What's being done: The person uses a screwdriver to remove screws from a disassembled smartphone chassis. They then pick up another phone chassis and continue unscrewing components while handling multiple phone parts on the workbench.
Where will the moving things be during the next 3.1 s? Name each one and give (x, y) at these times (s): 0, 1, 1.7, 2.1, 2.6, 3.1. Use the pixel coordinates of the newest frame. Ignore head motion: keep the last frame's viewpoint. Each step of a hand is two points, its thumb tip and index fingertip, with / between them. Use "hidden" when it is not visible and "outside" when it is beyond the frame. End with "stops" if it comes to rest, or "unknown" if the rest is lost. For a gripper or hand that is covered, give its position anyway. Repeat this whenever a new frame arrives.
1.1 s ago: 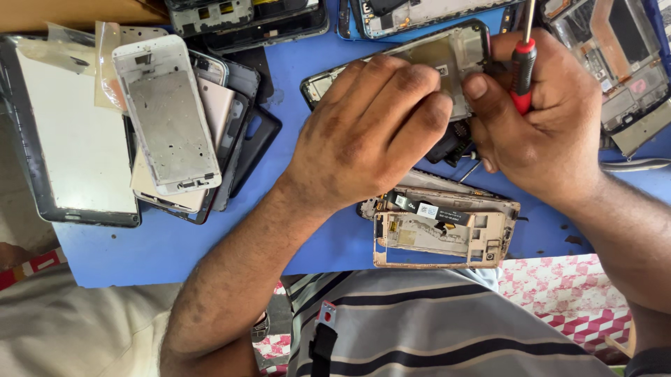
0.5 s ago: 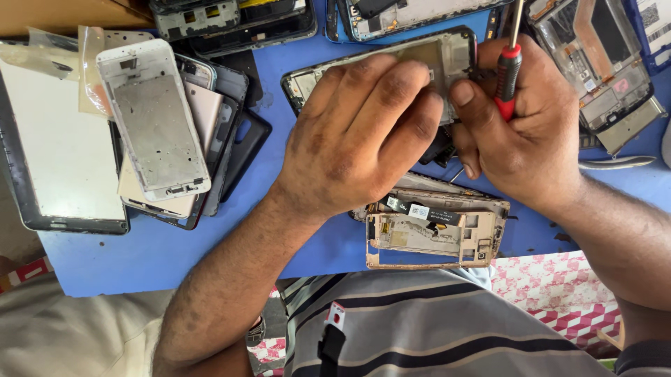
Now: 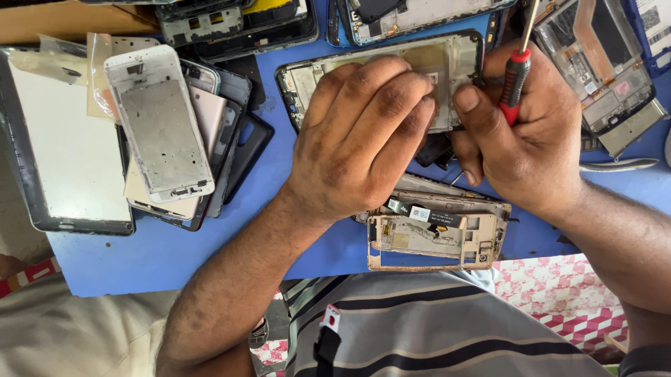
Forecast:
red and black screwdriver: (517, 71) (527, 83) (518, 82) (519, 89) (521, 101) (512, 112)
left hand: (422, 108)/(426, 91) (419, 108)/(412, 116) (420, 114)/(427, 108) (425, 113)/(427, 104) (428, 115)/(433, 105) (432, 115)/(424, 108)
right hand: (466, 93)/(482, 97) (470, 107)/(485, 104) (463, 102)/(477, 102) (464, 105)/(479, 96) (466, 114)/(482, 97) (458, 121)/(482, 107)

